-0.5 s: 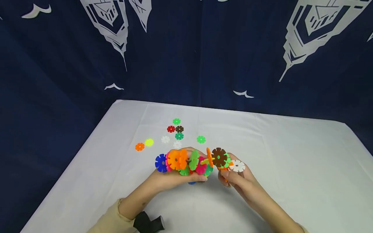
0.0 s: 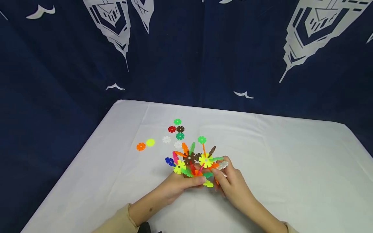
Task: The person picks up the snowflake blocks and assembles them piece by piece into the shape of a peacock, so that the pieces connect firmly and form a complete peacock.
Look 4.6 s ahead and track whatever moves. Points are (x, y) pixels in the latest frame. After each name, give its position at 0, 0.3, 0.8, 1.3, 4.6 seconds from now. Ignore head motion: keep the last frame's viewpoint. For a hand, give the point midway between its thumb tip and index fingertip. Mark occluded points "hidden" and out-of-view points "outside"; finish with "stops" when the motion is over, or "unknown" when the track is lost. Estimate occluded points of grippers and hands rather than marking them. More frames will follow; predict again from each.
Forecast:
large multicolored snowflake block assembly: (192, 164) (192, 164) (177, 151) (188, 164) (175, 164)
orange and white snowflake block cluster: (218, 166) (215, 169) (219, 168) (206, 183) (215, 172)
left hand: (209, 169) (207, 169) (195, 159) (205, 173) unknown
right hand: (216, 169) (215, 168) (220, 164) (212, 181) (211, 177)

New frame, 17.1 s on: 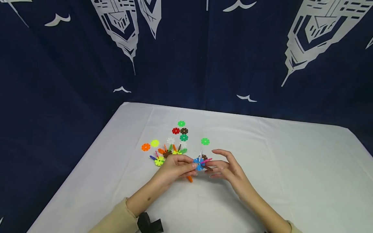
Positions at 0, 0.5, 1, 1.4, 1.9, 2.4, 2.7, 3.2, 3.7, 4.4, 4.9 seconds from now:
large multicolored snowflake block assembly: (169, 154) (169, 154) (170, 157) (181, 155) (192, 158) (192, 160) (192, 161) (192, 163) (195, 160) (200, 154) (200, 154)
orange and white snowflake block cluster: (190, 178) (190, 178) (188, 172) (204, 173) (217, 175) (213, 173) (212, 173) (211, 174) (215, 170) (222, 166) (220, 166)
blue, pink and brown snowflake block cluster: (201, 163) (216, 162) (211, 167) (214, 163) (215, 161) (214, 165) (214, 167) (215, 168) (219, 166) (228, 160) (225, 161)
white snowflake disc: (200, 156) (217, 154) (212, 159) (215, 156) (216, 153) (215, 159) (216, 162) (217, 165) (224, 162) (233, 155) (229, 157)
right hand: (217, 159) (220, 161) (215, 166) (217, 165) (219, 164) (217, 168) (217, 170) (217, 171) (221, 167) (231, 161) (228, 164)

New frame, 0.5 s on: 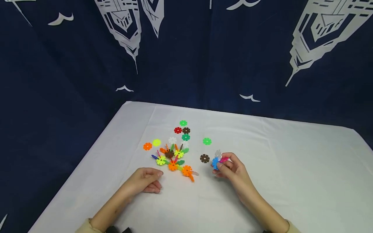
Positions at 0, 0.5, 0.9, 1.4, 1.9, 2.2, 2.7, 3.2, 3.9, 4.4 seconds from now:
large multicolored snowflake block assembly: (171, 157) (172, 156) (183, 155) (193, 158) (193, 160) (193, 161) (194, 164) (196, 160) (202, 154) (201, 154)
orange and white snowflake block cluster: (189, 172) (190, 172) (205, 174) (218, 176) (215, 174) (213, 174) (213, 175) (217, 171) (224, 167) (221, 166)
blue, pink and brown snowflake block cluster: (218, 162) (213, 167) (216, 163) (217, 162) (216, 165) (216, 167) (217, 168) (221, 166) (230, 161) (227, 162)
white snowflake disc: (219, 154) (213, 159) (217, 156) (218, 153) (217, 159) (218, 163) (219, 166) (226, 162) (235, 156) (232, 158)
right hand: (222, 162) (217, 166) (219, 165) (221, 164) (219, 168) (219, 170) (219, 172) (223, 168) (234, 161) (230, 164)

